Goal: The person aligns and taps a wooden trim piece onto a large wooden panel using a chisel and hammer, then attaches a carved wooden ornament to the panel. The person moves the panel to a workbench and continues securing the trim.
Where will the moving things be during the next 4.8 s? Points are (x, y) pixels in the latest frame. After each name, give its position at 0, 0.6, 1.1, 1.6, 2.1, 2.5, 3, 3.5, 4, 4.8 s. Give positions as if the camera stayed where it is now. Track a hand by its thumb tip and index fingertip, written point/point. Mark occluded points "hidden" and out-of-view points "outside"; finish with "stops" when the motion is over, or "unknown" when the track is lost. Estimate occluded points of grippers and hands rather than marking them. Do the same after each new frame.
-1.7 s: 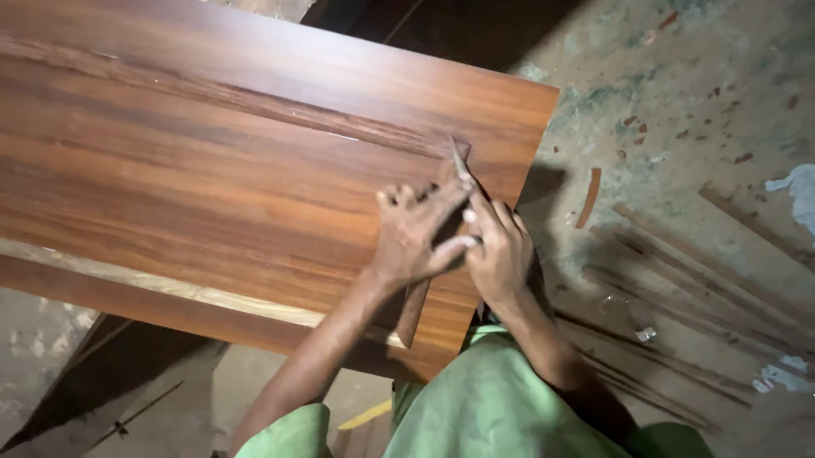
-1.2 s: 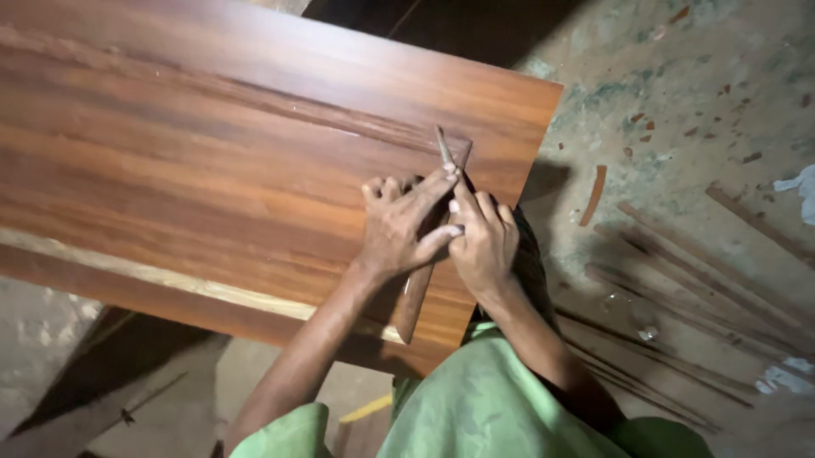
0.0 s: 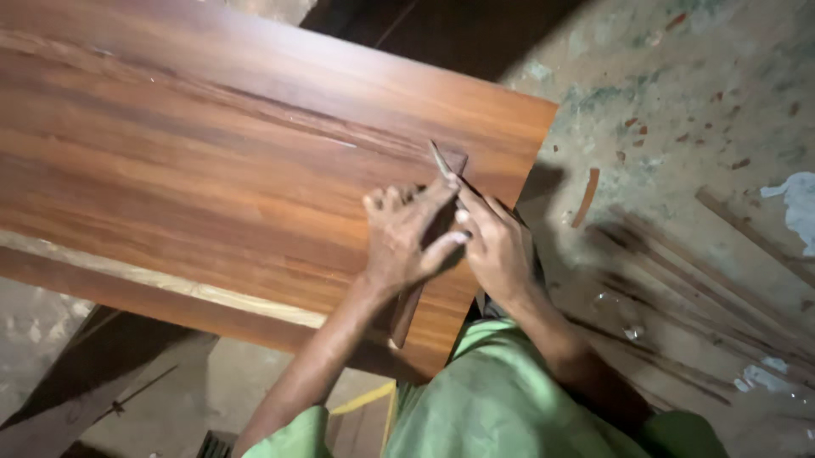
slim metal hand file: (448, 173) (452, 170) (584, 109) (464, 144) (477, 147) (458, 144) (477, 146) (445, 143) (452, 135) (468, 151)
left hand: (473, 237)/(459, 184) (483, 235)/(463, 184) (531, 223)/(496, 165) (467, 238)/(431, 219) (461, 233)/(424, 219) (466, 238)/(429, 224) (462, 234)/(425, 220) stops
right hand: (475, 224)/(466, 188) (488, 212)/(480, 188) (585, 135)/(579, 101) (525, 134)/(475, 132) (512, 123)/(472, 131) (516, 129)/(466, 134) (502, 128)/(467, 131) (503, 128)/(465, 133) (506, 122)/(466, 126) (503, 125)/(458, 136)

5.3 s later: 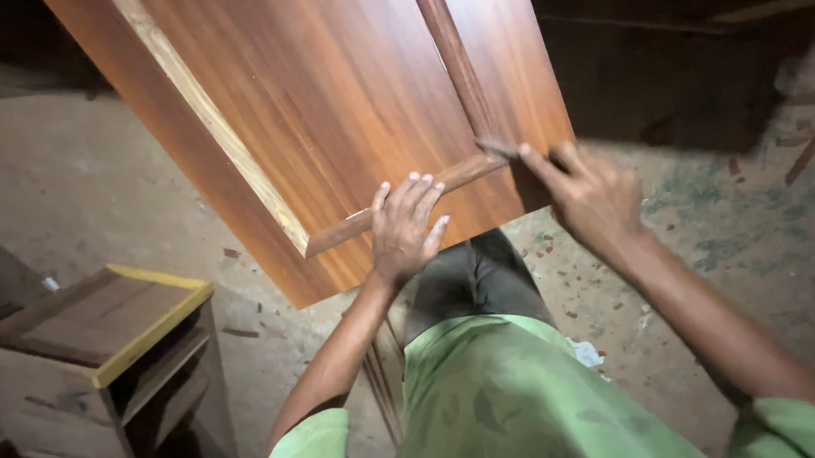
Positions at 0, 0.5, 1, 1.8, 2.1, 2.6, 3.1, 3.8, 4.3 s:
slim metal hand file: (509, 151) (609, 158) (595, 228) (541, 131) (408, 191) (280, 275) (279, 276) (308, 250) (297, 250)
left hand: (444, 218)/(437, 183) (457, 203)/(443, 153) (503, 203)/(498, 142) (383, 254)/(352, 235) (335, 277)/(292, 266) (295, 256)/(276, 247) (293, 260)/(272, 243) (288, 268)/(242, 245) (289, 262)/(252, 243)
right hand: (560, 177)/(526, 147) (636, 196)/(631, 164) (599, 254)/(616, 222) (561, 167)/(558, 130) (428, 214)/(419, 183) (293, 300)/(286, 274) (291, 299)/(283, 277) (340, 270)/(309, 254) (330, 266)/(301, 254)

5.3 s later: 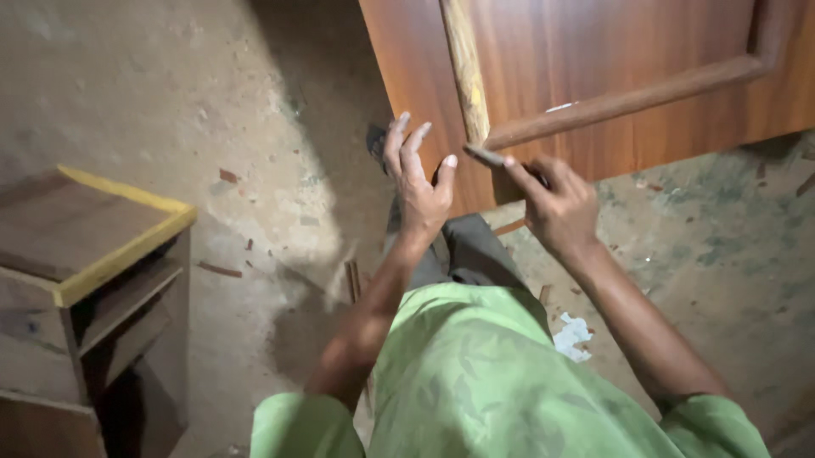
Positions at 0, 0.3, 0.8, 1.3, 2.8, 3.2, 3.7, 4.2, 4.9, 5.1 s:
slim metal hand file: (497, 159) (494, 156) (488, 151) (484, 153) (497, 130) (485, 150) (490, 142) (489, 138) (480, 157) (490, 147)
left hand: (451, 156)/(425, 124) (448, 155)/(423, 122) (446, 157)/(421, 122) (448, 156)/(425, 124) (429, 208)/(473, 160) (420, 218)/(474, 161) (429, 214)/(479, 147) (427, 214)/(476, 143) (423, 217)/(477, 156) (434, 217)/(485, 149)
right hand: (526, 171)/(502, 143) (524, 167)/(501, 142) (517, 166)/(497, 146) (517, 178)/(493, 153) (469, 184)/(493, 153) (470, 191)/(489, 158) (468, 191)/(489, 158) (464, 186)/(484, 157) (471, 184)/(491, 158) (473, 184)/(494, 158)

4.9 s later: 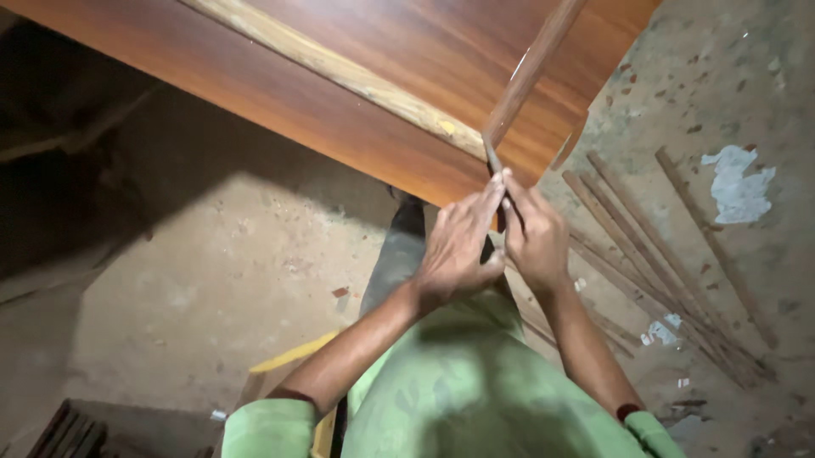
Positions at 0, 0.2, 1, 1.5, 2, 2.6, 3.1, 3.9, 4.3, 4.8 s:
slim metal hand file: (497, 167) (498, 155) (498, 144) (501, 163) (501, 166) (505, 168) (508, 165) (508, 145) (510, 157) (510, 142)
left hand: (496, 246)/(494, 171) (504, 240)/(495, 165) (507, 244)/(499, 171) (504, 245)/(496, 173) (501, 242)/(498, 167) (509, 252)/(505, 176) (512, 257)/(514, 186) (514, 245)/(514, 172) (514, 240)/(509, 167) (518, 239)/(507, 160)
right hand: (508, 189)/(506, 159) (510, 188)/(508, 158) (513, 192)/(508, 164) (511, 198)/(508, 170) (509, 188)/(509, 157) (519, 191)/(516, 167) (527, 198)/(520, 173) (525, 190)/(519, 165) (524, 191)/(520, 165) (528, 199)/(519, 167)

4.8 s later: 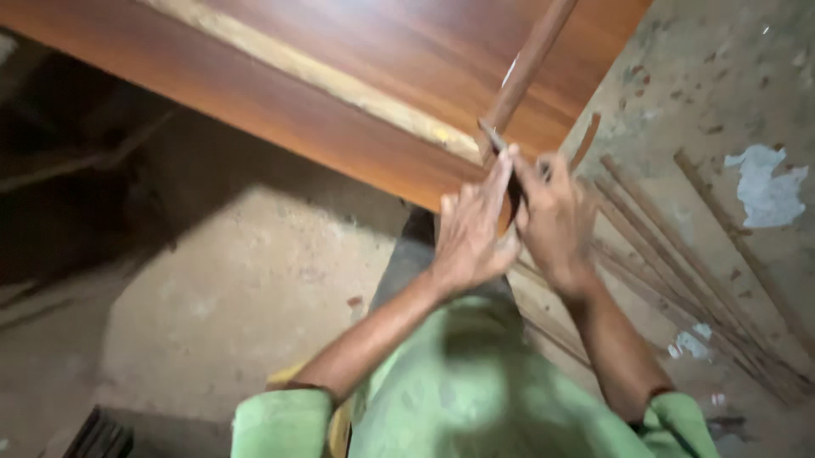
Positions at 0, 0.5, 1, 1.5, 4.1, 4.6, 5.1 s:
slim metal hand file: (499, 144) (562, 181) (548, 212) (575, 204) hidden hidden hidden
left hand: (511, 240)/(494, 161) (463, 194)/(451, 133) (453, 263)/(447, 259) (479, 246)/(479, 231) outside outside outside
right hand: (521, 200)/(510, 168) (559, 208)/(578, 174) (538, 237)/(558, 203) (575, 226)/(587, 188) unknown

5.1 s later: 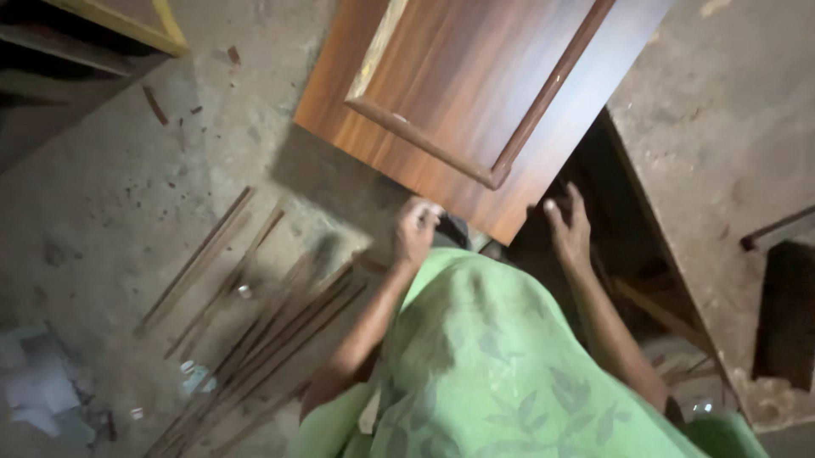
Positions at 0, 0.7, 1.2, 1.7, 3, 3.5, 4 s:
large wooden panel with trim: (484, 70) (487, 1) (466, 16) outside (586, 84) stops
left hand: (434, 206)/(435, 209) (333, 50)/(321, 57) (310, 66)/(301, 72) (301, 81)/(295, 90) (271, 1)/(279, 5) outside outside
right hand: (547, 206)/(568, 186) (521, 181)/(533, 183) (494, 202)/(511, 208) (489, 210)/(507, 219) (352, 93)/(366, 92) outside outside

